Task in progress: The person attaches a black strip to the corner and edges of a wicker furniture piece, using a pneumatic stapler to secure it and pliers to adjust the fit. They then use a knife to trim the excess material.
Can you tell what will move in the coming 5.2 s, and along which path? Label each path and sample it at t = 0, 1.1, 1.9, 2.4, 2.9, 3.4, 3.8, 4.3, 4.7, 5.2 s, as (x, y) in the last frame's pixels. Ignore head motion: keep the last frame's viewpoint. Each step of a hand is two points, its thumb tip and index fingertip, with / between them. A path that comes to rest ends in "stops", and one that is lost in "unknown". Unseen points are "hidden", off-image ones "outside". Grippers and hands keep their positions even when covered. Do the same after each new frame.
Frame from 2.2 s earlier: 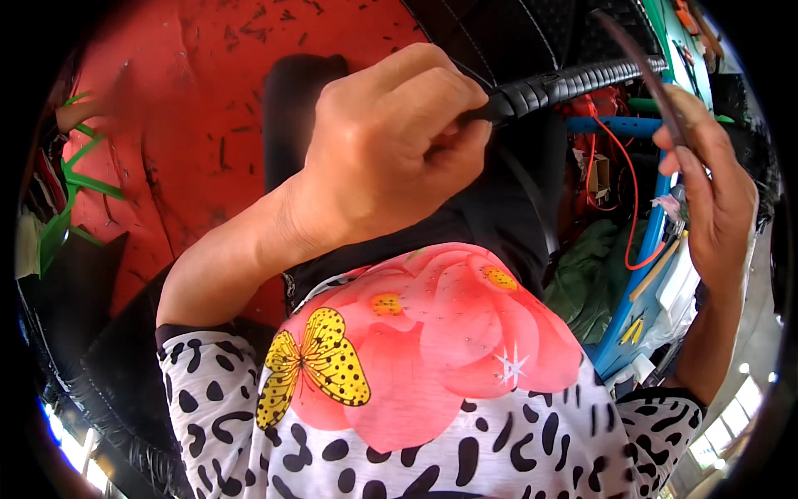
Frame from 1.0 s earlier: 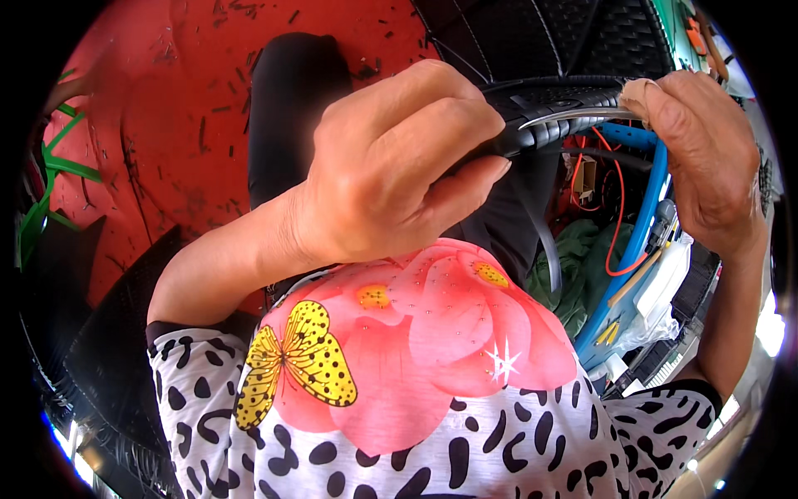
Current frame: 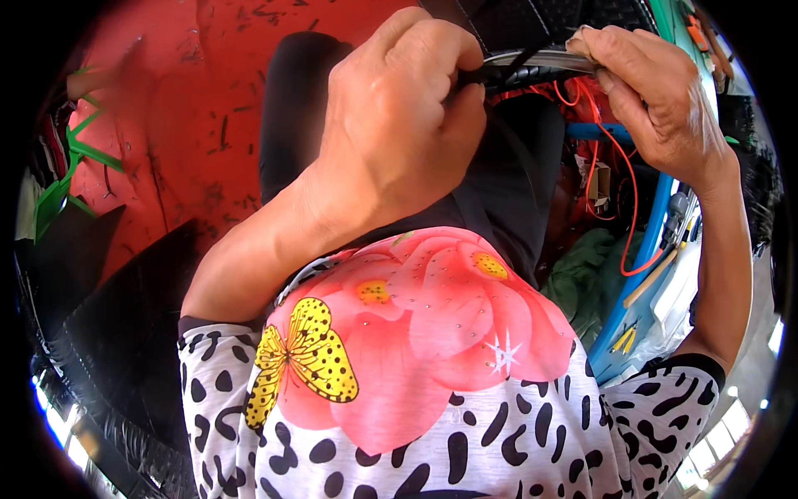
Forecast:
flat metal weaving knife: (561, 60) (556, 62) (558, 74) (563, 95) (572, 109) (561, 136) (590, 145) (534, 103) (541, 78) (586, 129)
black wicker strip: (511, 72) (520, 155) (567, 125) (574, 128) (569, 128) (564, 164) (557, 148) (516, 117) (529, 95) (504, 99)
black wicker furniture piece: (549, 22) (520, 30) (510, 57) (514, 60) (543, 19) (542, 9) (537, 12) (541, 8) (550, 2) outside
left hand: (457, 85)/(474, 56) (467, 90)/(464, 67) (486, 117)/(488, 92) (477, 111)/(480, 69) (466, 123)/(466, 75) (460, 124)/(470, 76) (477, 96)/(467, 69) (445, 77)/(457, 51) (452, 39)/(449, 23) (442, 46)/(453, 30)
right hand: (614, 67)/(573, 31) (615, 52)/(588, 23) (584, 38)/(554, 21) (600, 56)/(571, 36) (632, 136)/(620, 91) (605, 178)/(609, 154) (631, 207)/(604, 127) (597, 161)/(558, 95) (576, 110)/(530, 44) (516, 141)/(517, 110)

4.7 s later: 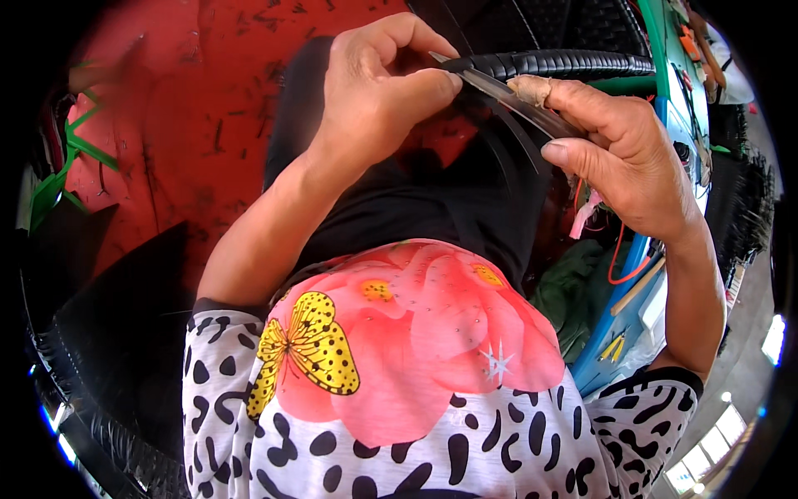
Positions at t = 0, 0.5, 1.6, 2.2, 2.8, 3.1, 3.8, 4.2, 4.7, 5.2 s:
flat metal weaving knife: (526, 110) (569, 162) stops
yellow-handled pliers: (615, 346) (615, 346) (615, 346) (609, 333) (630, 286) (660, 153) (561, 111) (564, 107) (641, 317) (616, 348)
black wicker strip: (514, 128) (491, 131) (469, 158) (414, 66) (496, 82) (488, 82) (501, 80) (504, 82) (480, 85) (485, 112)
left hand: (448, 76)/(446, 59) (438, 80)/(449, 64) (451, 144)/(474, 135) (412, 67)/(418, 84) (494, 80)/(502, 82) (474, 79)/(494, 81) (493, 87)/(509, 81) (497, 88)/(512, 81) (472, 85)/(481, 89) (472, 111)/(482, 125)
right hand: (556, 142)/(517, 81) (501, 169)/(502, 142) (488, 230)/(505, 227) (617, 321)/(633, 333) (663, 303)/(675, 293) (636, 155)/(643, 95) (557, 140)/(563, 75) (570, 130)/(574, 82) (649, 297)/(648, 297) (697, 226)/(697, 203)

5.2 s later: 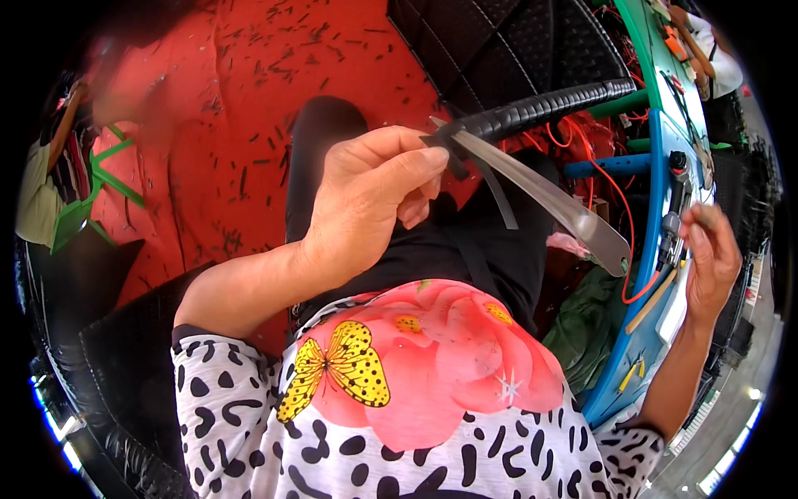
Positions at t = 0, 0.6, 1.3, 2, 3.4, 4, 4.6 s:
flat metal weaving knife: (546, 193) (518, 172) (505, 180) (510, 180) (504, 168) (473, 129) (513, 207)
black wicker strip: (443, 147) (439, 134) (425, 140) (435, 132) (482, 119) (463, 110) (461, 99)
left hand: (431, 148)/(440, 159) (422, 124)/(433, 134) (411, 149)/(420, 138) (416, 133)/(431, 130) (474, 115)/(469, 104) (445, 94)/(463, 103) (445, 92)/(459, 101)
right hand: (695, 225)/(693, 201) (561, 223)/(539, 163) (523, 169)/(505, 103) (504, 141)/(495, 104) (494, 171)/(477, 124) (494, 149)/(487, 133) (471, 124)/(466, 94)

